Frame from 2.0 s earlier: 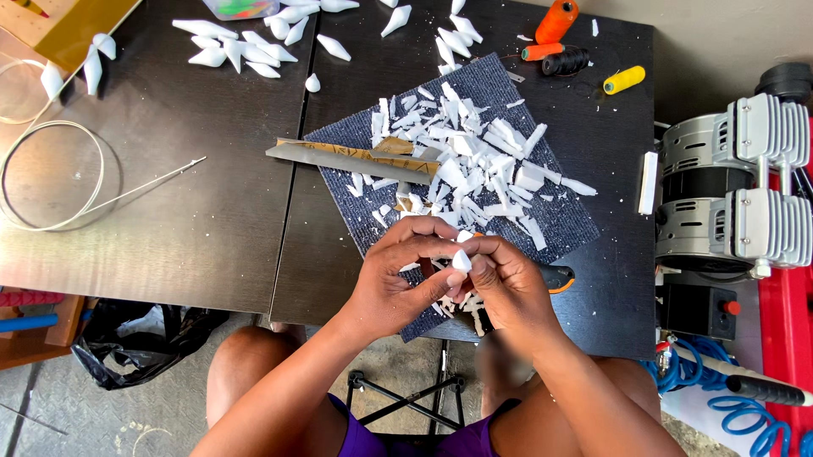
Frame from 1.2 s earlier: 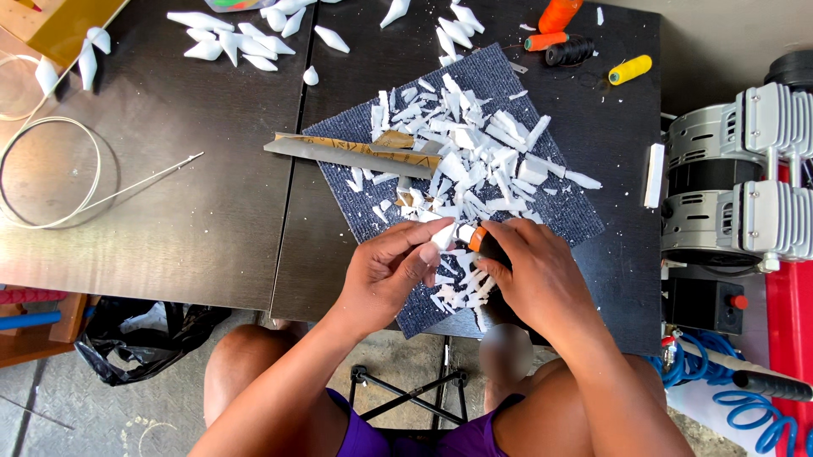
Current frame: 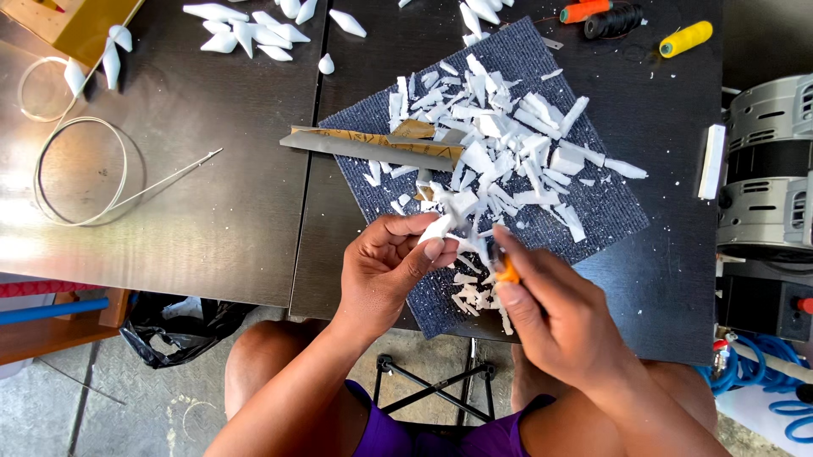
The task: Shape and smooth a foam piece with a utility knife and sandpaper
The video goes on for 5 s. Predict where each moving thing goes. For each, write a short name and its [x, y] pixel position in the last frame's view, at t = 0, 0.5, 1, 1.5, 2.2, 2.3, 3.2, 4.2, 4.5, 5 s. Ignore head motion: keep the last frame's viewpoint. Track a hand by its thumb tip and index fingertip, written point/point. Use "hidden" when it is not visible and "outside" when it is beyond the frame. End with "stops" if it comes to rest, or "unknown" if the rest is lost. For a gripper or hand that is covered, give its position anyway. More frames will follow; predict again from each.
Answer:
white tapered foam piece: [436, 230] [446, 238] [445, 240] [452, 242] [448, 239] [447, 237] [429, 237] stops
black and orange utility knife: [507, 270] [489, 273] [488, 275] [494, 275] [502, 274] [504, 274] [526, 268] [505, 280] [507, 275] [523, 274]
left hand: [435, 248]/[434, 222] [431, 258]/[435, 254] [434, 262]/[437, 257] [441, 262]/[442, 261] [438, 260]/[438, 260] [433, 257]/[436, 258] [420, 251]/[421, 245] [424, 261]/[415, 245] [415, 257]/[412, 249] [417, 255]/[416, 241]
right hand: [507, 288]/[501, 232] [481, 291]/[483, 242] [481, 289]/[479, 243] [484, 288]/[481, 240] [487, 285]/[484, 238] [491, 284]/[487, 238] [507, 274]/[506, 228] [489, 290]/[483, 242] [489, 283]/[483, 238] [500, 280]/[496, 236]

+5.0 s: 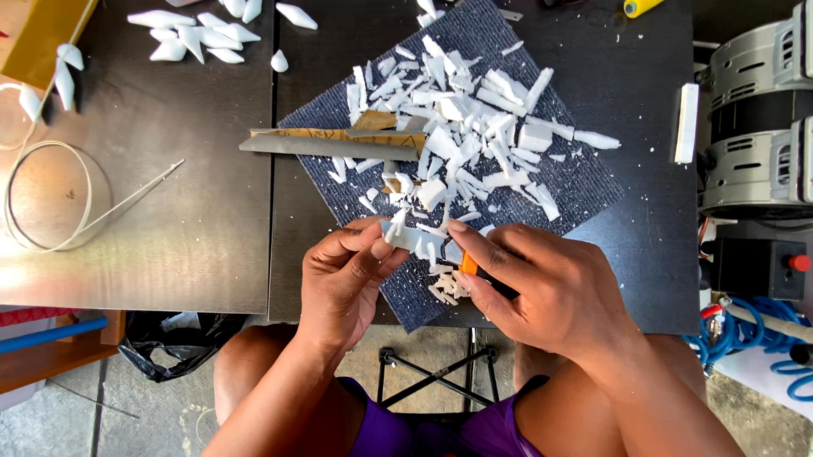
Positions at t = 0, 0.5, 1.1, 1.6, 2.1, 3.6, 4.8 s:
white tapered foam piece: [394, 227] [395, 233] [386, 234] [379, 235] [377, 245] [351, 219] [241, 162]
black and orange utility knife: [470, 263] [468, 255] [494, 213] [491, 208] [476, 222] [529, 141] [532, 163]
long gray folded sandpaper strip: [333, 143] [333, 143] [333, 143] [333, 143] [333, 143] [333, 143] [256, 123]
left hand: [383, 250]/[381, 236] [384, 251]/[382, 243] [363, 242]/[378, 223] [387, 257]/[382, 225] [383, 253]/[386, 232] [354, 227]/[351, 211] [246, 164]/[234, 150]
right hand: [462, 268]/[452, 224] [464, 263]/[449, 218] [495, 231]/[490, 179] [488, 227]/[488, 178] [477, 234]/[465, 194] [520, 148]/[543, 117] [364, 106]/[345, 78]

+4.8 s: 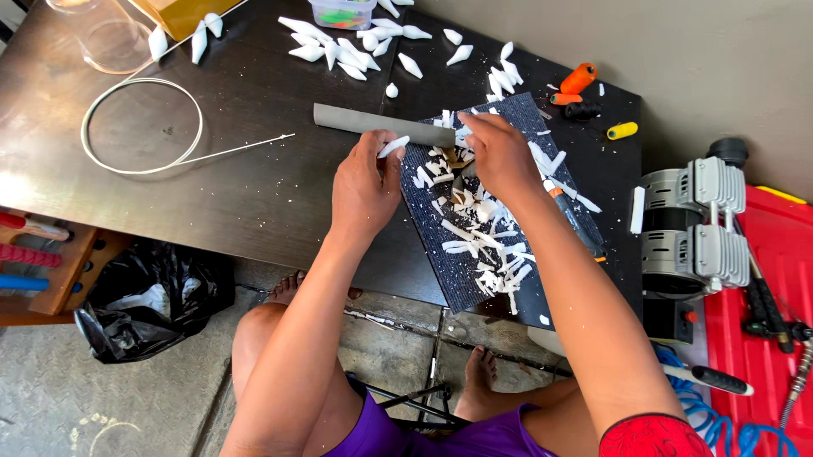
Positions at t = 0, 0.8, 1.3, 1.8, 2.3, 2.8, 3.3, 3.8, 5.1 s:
white tapered foam piece: [394, 146] [454, 157] [494, 149] [496, 159] [517, 205] [511, 195] [501, 277] [487, 202] [506, 216]
small gray and brown sandpaper piece: hidden [474, 155] [482, 182] [502, 189] [441, 144] hidden hidden hidden hidden
pile of white foam shavings: [485, 209] [485, 209] [485, 209] [485, 209] [485, 209] [485, 209] [496, 194] [489, 165] [500, 169]
left hand: [399, 148]/[391, 136] [452, 163]/[471, 140] [484, 173]/[503, 139] [495, 176]/[503, 141] [455, 146]/[455, 115] [447, 254]/[476, 260] [498, 294]/[481, 275] [492, 300]/[480, 280] [475, 221]/[477, 212]
right hand: [467, 139]/[459, 117] [476, 165]/[482, 147] [492, 193]/[486, 187] [510, 179]/[506, 160] [515, 216]/[504, 216] [508, 208]/[498, 195] [497, 281]/[480, 261] [483, 208]/[484, 191] [516, 218]/[499, 212]

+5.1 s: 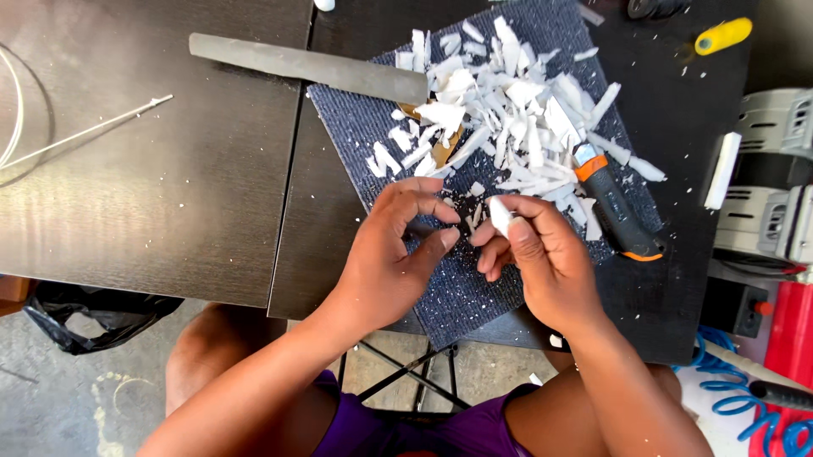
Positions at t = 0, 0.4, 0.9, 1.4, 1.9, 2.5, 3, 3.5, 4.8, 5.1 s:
white tapered foam piece: [502, 218] [475, 229] [468, 223] [407, 212] [418, 228] [414, 228] [413, 224] [414, 223] [418, 230] [417, 221]
small gray and brown sandpaper piece: hidden [439, 226] [440, 228] [441, 230] [439, 212] [429, 219] [435, 212] [435, 210] [427, 212] [433, 206]
left hand: [449, 235]/[452, 219] [415, 224]/[439, 210] [466, 247]/[461, 210] [411, 223]/[404, 193] [424, 237]/[409, 235] [419, 231]/[402, 242] [415, 229]/[402, 239] [414, 228]/[402, 239] [421, 236]/[402, 242] [416, 230]/[411, 221]
right hand: [514, 229]/[493, 206] [488, 237]/[470, 215] [482, 230]/[474, 212] [445, 244]/[456, 219] [454, 234]/[450, 212] [435, 231]/[432, 221] [444, 234]/[437, 216] [440, 232]/[433, 215] [442, 236]/[432, 215] [452, 222]/[439, 195]

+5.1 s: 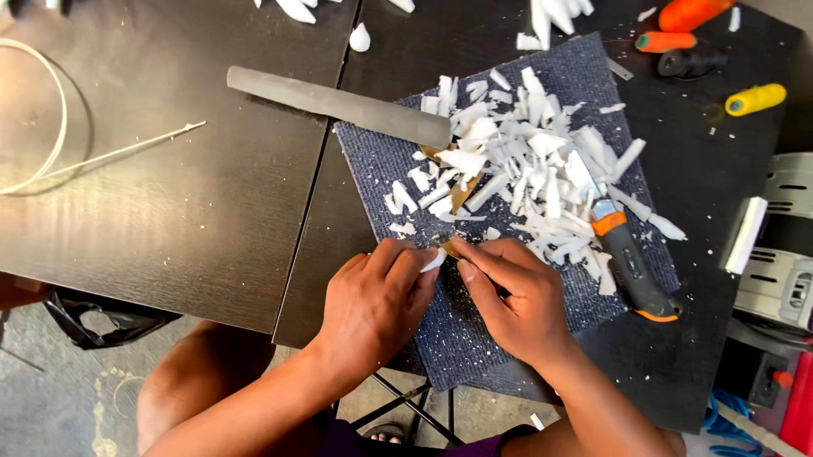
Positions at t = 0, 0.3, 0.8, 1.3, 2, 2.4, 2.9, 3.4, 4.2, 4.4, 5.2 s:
left hand: [431, 269]/[427, 259] [434, 268]/[421, 261] [438, 267]/[427, 264] [436, 265]/[426, 264] [439, 266]/[428, 263] [434, 266]/[424, 254] [437, 264]/[425, 269] [437, 264]/[427, 278] [432, 267]/[426, 261] [432, 267]/[428, 268] [434, 267]/[429, 269]
right hand: [468, 266]/[459, 238] [457, 269]/[445, 251] [457, 261]/[447, 253] [460, 262]/[449, 259] [459, 265]/[450, 241] [455, 272]/[451, 245] [463, 268]/[443, 263] [463, 264]/[448, 259] [463, 271]/[447, 248] [457, 272]/[445, 250] [457, 275]/[445, 241]

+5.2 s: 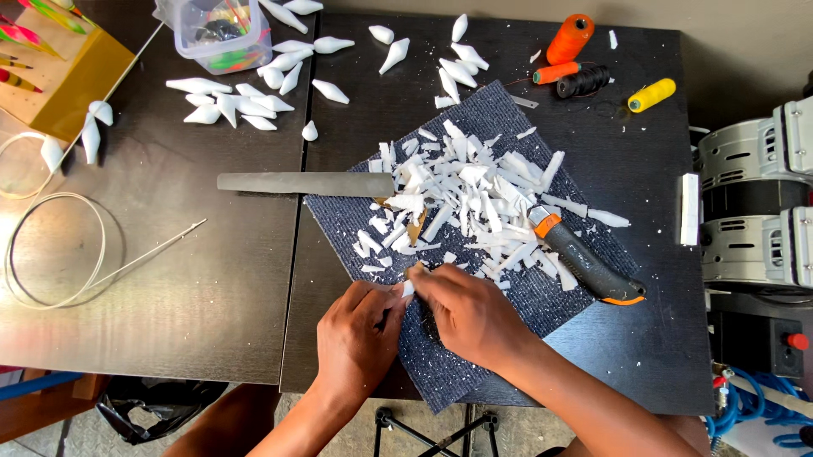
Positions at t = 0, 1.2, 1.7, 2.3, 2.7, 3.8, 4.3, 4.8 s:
right hand: [431, 301]/[411, 274] [433, 277]/[419, 270] [424, 289]/[410, 276] [424, 288]/[408, 283] [425, 299]/[413, 297] [418, 288]/[412, 284] [422, 300]/[408, 295] [417, 304]/[405, 301]

